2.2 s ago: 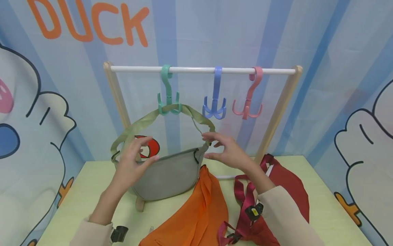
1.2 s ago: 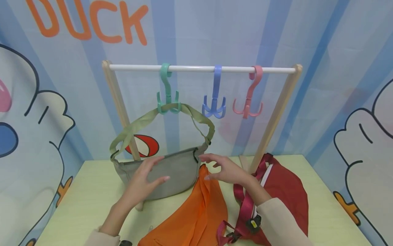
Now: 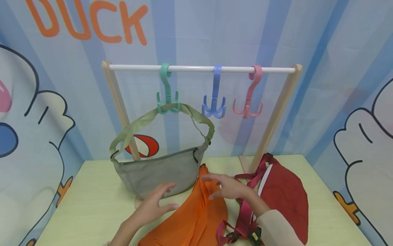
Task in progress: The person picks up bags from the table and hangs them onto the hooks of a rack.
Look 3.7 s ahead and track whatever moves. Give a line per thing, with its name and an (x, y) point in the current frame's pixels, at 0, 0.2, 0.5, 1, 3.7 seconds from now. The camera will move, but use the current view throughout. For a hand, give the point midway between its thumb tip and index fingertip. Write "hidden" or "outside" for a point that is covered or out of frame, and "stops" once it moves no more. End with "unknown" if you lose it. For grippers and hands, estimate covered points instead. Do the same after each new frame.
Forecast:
left hand: (179, 189) (181, 193) (184, 200) (187, 210) (187, 229)
right hand: (203, 182) (203, 186) (202, 191) (203, 195) (202, 209)

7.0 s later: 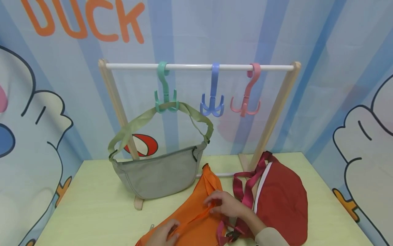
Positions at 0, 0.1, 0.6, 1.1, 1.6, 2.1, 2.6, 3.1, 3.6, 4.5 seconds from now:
right hand: (206, 200) (205, 199) (205, 195) (205, 194) (204, 192) (204, 191) (204, 188) (204, 184) (204, 180) (205, 174)

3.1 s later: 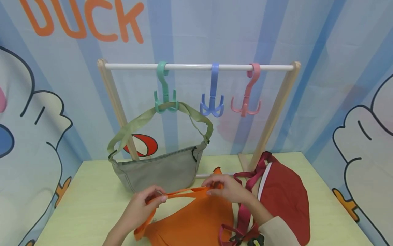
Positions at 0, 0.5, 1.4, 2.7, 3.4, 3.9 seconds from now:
left hand: (169, 191) (168, 186) (167, 178) (167, 166) (168, 160) (169, 157)
right hand: (204, 184) (204, 181) (205, 174) (207, 161) (207, 156) (209, 153)

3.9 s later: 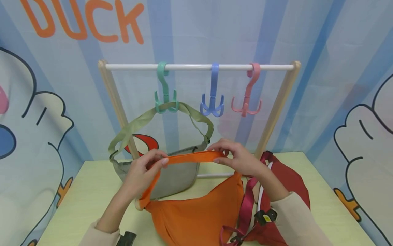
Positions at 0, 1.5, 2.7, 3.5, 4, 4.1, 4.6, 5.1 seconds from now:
orange crossbody bag: (198, 217) (200, 214) (201, 210) (201, 204) (201, 201) (201, 201) (201, 199) (200, 196)
left hand: (170, 157) (173, 151) (173, 146) (175, 141) (176, 139) (176, 139) (176, 138) (177, 135)
right hand: (209, 153) (215, 151) (223, 146) (224, 141) (225, 138) (225, 138) (225, 137) (226, 135)

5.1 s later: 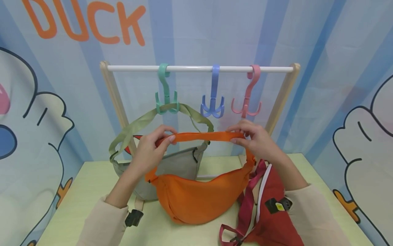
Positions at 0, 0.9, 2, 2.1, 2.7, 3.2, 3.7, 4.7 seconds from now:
orange crossbody bag: (201, 196) (201, 188) (203, 184) (203, 184) (204, 181) (204, 180) (204, 177) (205, 175)
left hand: (177, 135) (178, 130) (179, 125) (179, 124) (181, 119) (181, 115) (181, 112) (184, 109)
right hand: (226, 136) (227, 130) (227, 121) (228, 121) (229, 116) (228, 112) (228, 109) (231, 103)

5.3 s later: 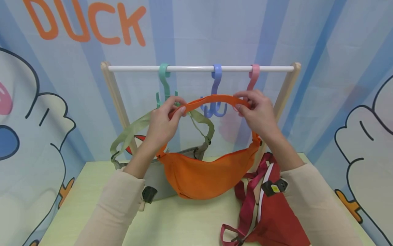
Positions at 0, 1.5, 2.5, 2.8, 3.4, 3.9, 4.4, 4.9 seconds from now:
left hand: (186, 108) (185, 111) (184, 115) (184, 116) (184, 118) (185, 121) (187, 123) (188, 125)
right hand: (232, 102) (230, 106) (228, 110) (228, 111) (228, 113) (227, 115) (226, 117) (226, 119)

